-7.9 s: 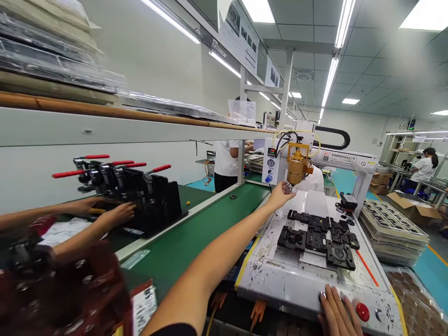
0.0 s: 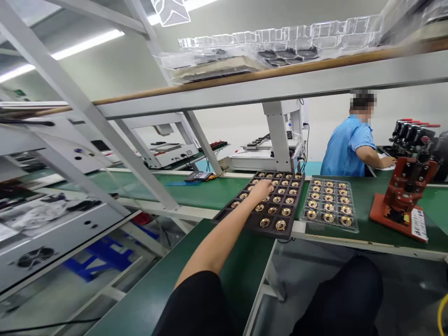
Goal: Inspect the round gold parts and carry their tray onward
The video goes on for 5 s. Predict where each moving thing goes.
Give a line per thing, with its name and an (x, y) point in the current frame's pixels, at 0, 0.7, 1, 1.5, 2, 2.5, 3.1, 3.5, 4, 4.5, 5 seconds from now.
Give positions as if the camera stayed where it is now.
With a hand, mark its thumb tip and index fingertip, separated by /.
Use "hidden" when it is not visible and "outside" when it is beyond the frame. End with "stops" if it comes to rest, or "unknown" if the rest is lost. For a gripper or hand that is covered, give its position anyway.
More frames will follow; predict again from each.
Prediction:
round gold watch case: hidden (257, 184) (286, 214) (303, 239) (309, 228) (304, 233) stops
left hand: (275, 187)/(274, 188) (262, 186)/(260, 186) (278, 208)/(284, 210) (297, 236)/(306, 238) (304, 235)/(305, 231) (299, 229)/(303, 232) (298, 237)/(298, 232) stops

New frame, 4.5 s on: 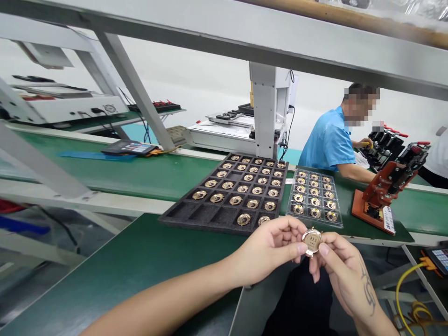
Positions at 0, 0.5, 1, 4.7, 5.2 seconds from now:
round gold watch case: (311, 242) (314, 242) (314, 235) (250, 174) (250, 174)
round gold watch case: (235, 158) (235, 158) (235, 158) (287, 172) (371, 242)
left hand: (311, 250)/(306, 240) (313, 249)/(307, 240) (316, 254)/(304, 242) (274, 173)/(281, 174) (323, 233)/(344, 236)

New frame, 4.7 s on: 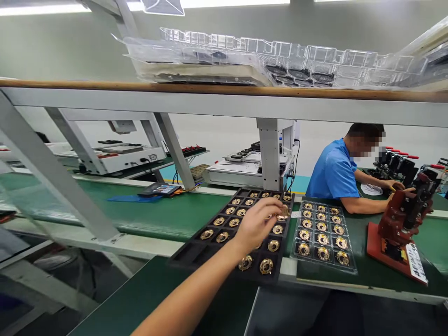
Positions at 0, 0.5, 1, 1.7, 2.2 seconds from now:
round gold watch case: (283, 214) (332, 292) (349, 287) (351, 306) (350, 305)
left hand: (274, 213)/(280, 213) (318, 290)/(337, 299) (343, 317)/(340, 255) outside/(346, 301) (356, 327)/(342, 301)

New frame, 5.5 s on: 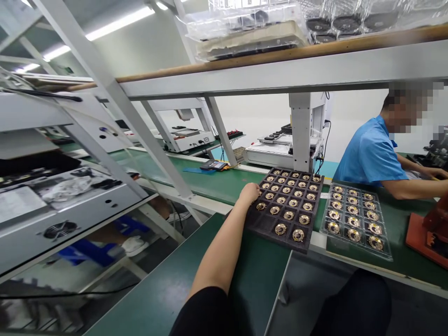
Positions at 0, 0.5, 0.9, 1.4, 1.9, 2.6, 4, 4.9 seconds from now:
round gold watch case: hidden (255, 191) (316, 196) (368, 263) (380, 262) (374, 262) (303, 203) (256, 192)
left hand: (262, 190)/(260, 192) (260, 191)/(258, 190) (305, 195)/(312, 197) (344, 260)/(359, 273) (354, 249)/(358, 240) (371, 268)/(355, 261) (300, 201)/(303, 200) (261, 192)/(261, 191)

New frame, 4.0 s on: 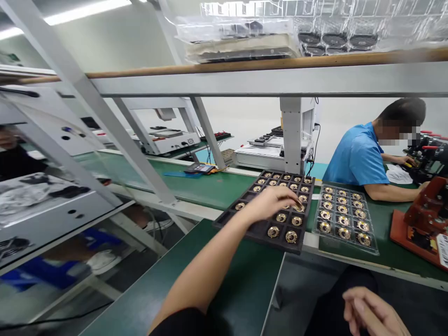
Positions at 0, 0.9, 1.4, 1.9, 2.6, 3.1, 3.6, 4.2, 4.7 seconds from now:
round gold watch case: (297, 204) (248, 196) (255, 197) stops
round gold watch case: (297, 221) (297, 221) (297, 220) (332, 225) (389, 274) (392, 269) (388, 271) (393, 274) (395, 276)
left hand: (293, 203)/(296, 202) (253, 196)/(252, 194) (297, 219)/(295, 219) (318, 220)/(322, 224) (366, 256)/(381, 255) (396, 287)/(377, 271) (391, 277)/(375, 270) (394, 279)/(379, 269) (395, 281)/(382, 270)

